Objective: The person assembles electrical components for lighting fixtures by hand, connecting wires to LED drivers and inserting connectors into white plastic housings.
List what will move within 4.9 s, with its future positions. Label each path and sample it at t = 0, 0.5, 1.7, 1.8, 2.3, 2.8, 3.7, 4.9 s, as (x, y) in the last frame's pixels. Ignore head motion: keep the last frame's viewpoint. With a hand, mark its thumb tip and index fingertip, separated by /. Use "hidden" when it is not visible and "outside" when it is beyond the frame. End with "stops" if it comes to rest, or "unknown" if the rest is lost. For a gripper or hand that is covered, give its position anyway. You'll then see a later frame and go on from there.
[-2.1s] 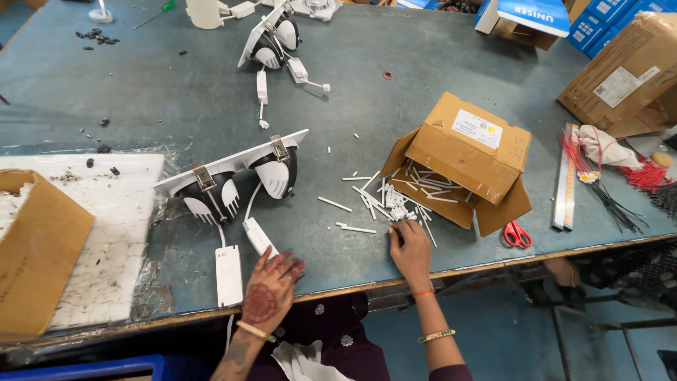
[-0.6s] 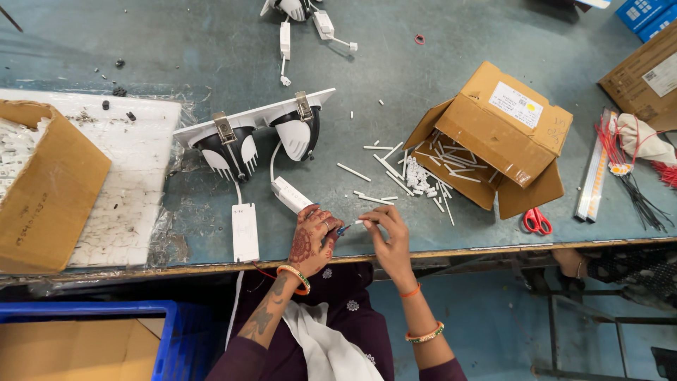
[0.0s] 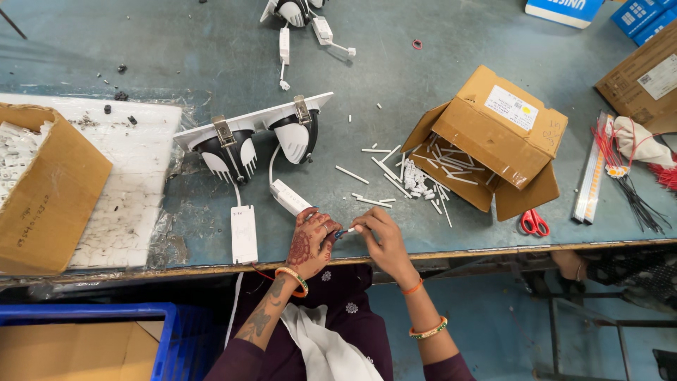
white LED driver with grey sides: (291, 199) (291, 199) (298, 204) (298, 204) (305, 211) (306, 212) (307, 211) (291, 202)
white wire sleeve: (354, 230) (353, 227) (351, 239) (350, 237) (343, 240) (324, 227) (325, 227) (330, 226)
left hand: (333, 236)/(340, 229) (330, 239)/(346, 213) (332, 234)/(340, 233) (334, 235)/(341, 232) (314, 207)/(314, 196) (314, 207)/(315, 197) (316, 204)/(317, 197) (314, 221)/(325, 205)
right hand: (357, 227)/(354, 225) (352, 229)/(352, 223) (353, 241)/(354, 239) (350, 237)/(353, 237) (343, 243)/(344, 238) (324, 231)/(325, 223) (324, 231)/(327, 221) (420, 199)/(423, 187)

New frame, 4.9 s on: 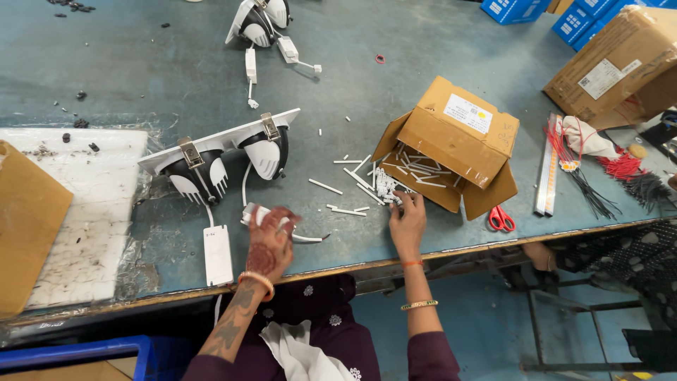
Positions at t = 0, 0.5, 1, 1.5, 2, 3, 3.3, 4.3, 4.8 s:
small white wire connector: hidden (399, 206) (356, 215) (321, 232) (322, 230) (329, 225) (328, 226) (324, 228) (321, 228)
left hand: (290, 236)/(300, 220) (323, 243)/(324, 238) (310, 234)/(314, 222) (304, 234)/(307, 225) (309, 236)/(310, 228) (305, 232)/(304, 225) stops
right hand: (392, 205)/(394, 193) (395, 203)/(402, 201) (365, 214)/(354, 208) (318, 233)/(316, 227) (321, 229)/(319, 226) (324, 229)/(322, 218) (328, 230)/(322, 218) (319, 233)/(321, 220) (315, 234)/(314, 219)

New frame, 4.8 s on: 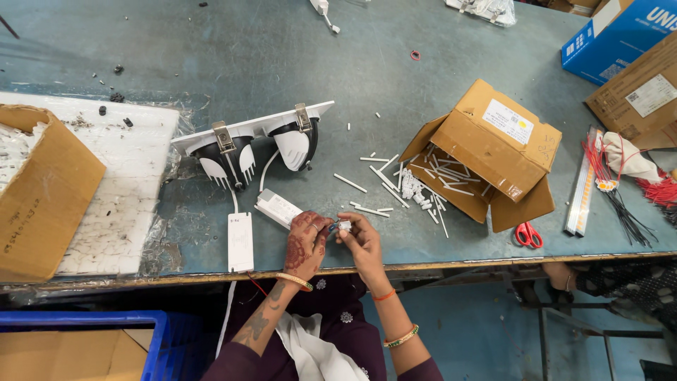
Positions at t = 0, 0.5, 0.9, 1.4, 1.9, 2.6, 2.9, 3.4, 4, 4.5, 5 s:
white LED driver with grey sides: (279, 208) (277, 209) (277, 210) (277, 208) (277, 209) (275, 208) (304, 179) (310, 194) stops
white LED driver: (240, 242) (240, 242) (240, 242) (240, 242) (240, 242) (240, 242) (240, 242) (240, 242) (237, 239) (268, 214) (268, 213)
white wire sleeve: hidden hidden hidden hidden hidden (314, 234) (338, 171) (348, 190) stops
small white wire connector: (345, 225) (341, 225) (341, 224) (344, 227) (340, 219) (336, 229) (349, 151) (359, 174) stops
small white wire connector: hidden hidden hidden hidden hidden hidden hidden hidden (431, 203) (397, 208) (333, 223)
left hand: (327, 230)/(330, 223) (325, 227)/(327, 222) (322, 229)/(324, 220) (323, 232)/(327, 222) (325, 227)/(328, 219) (278, 235)/(305, 217) (309, 182)/(314, 173) (247, 253)/(268, 226) (238, 291)/(258, 270) (311, 237)/(315, 222) (309, 233)/(319, 217)
right hand: (340, 232)/(341, 216) (343, 228)/(339, 219) (345, 226)/(340, 219) (343, 228)/(338, 223) (349, 224)/(346, 213) (421, 224)/(417, 220) (422, 225)/(419, 221) (428, 208)/(433, 202) (427, 202)/(435, 199) (393, 206)/(394, 200) (324, 226)/(327, 219)

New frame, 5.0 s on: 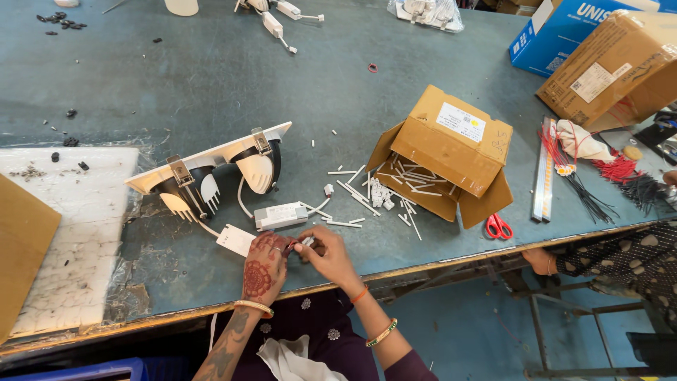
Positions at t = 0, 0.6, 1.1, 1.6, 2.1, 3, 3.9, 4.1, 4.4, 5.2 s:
small white wire connector: (307, 242) (310, 249) (313, 245) (316, 241) (319, 237) (368, 207) hidden hidden hidden hidden
left hand: (284, 256)/(293, 239) (288, 256)/(299, 236) (296, 260)/(308, 237) (295, 252)/(298, 244) (290, 241)/(294, 237) (286, 247)/(294, 239) (289, 251)/(296, 241) (288, 251)/(295, 242) (289, 250)/(296, 240) (286, 265)/(303, 251)
right hand: (298, 247)/(301, 240) (310, 240)/(307, 247) (308, 247)/(306, 247) (310, 239)/(312, 242) (317, 238)/(312, 233) (366, 215)/(364, 203) (318, 251)/(312, 245) (320, 249)/(313, 243) (317, 249)/(311, 245) (311, 258)/(309, 254)

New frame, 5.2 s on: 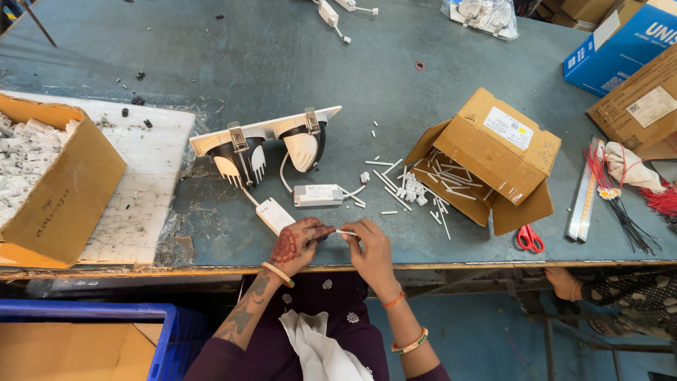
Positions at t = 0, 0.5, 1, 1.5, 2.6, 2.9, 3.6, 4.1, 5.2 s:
white LED driver: (276, 217) (280, 226) (281, 223) (280, 222) (274, 218) (273, 219) (288, 226) stops
white wire sleeve: (346, 233) (338, 243) (341, 243) (340, 237) (327, 235) (326, 235) (317, 232) (317, 234) (309, 228)
left hand: (317, 238)/(335, 228) (291, 260)/(303, 220) (287, 249)/(297, 221) (288, 247)/(297, 220) (305, 240)/(315, 237) (307, 244)/(313, 229) (289, 243)/(296, 215) stops
right hand: (345, 233)/(344, 229) (340, 242)/(339, 243) (336, 248)/(338, 243) (337, 241)/(337, 229) (327, 235)/(334, 241) (321, 237)/(321, 230) (322, 235)/(317, 232) (314, 235)/(318, 230) (309, 231)/(310, 230)

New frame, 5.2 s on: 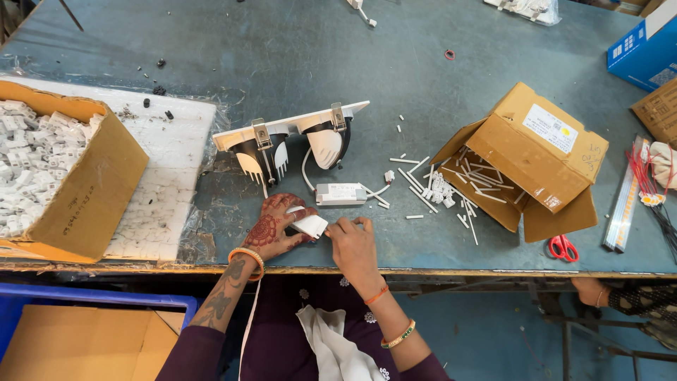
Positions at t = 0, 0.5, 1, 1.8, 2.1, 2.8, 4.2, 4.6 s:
small white wire connector: hidden hidden hidden hidden hidden hidden (418, 207) (374, 228)
left hand: (306, 239)/(312, 212) (305, 238)/(312, 212) (308, 237)/(311, 210) (356, 233)/(362, 227) (353, 234)/(364, 227) (352, 231)/(361, 222) stops
right hand: (329, 232)/(329, 231) (332, 233)/(334, 231) (344, 231)/(341, 223) (371, 235)/(368, 227) (372, 232)/(369, 226) (369, 228)/(371, 225) (417, 209)/(420, 205) (378, 232)/(376, 222)

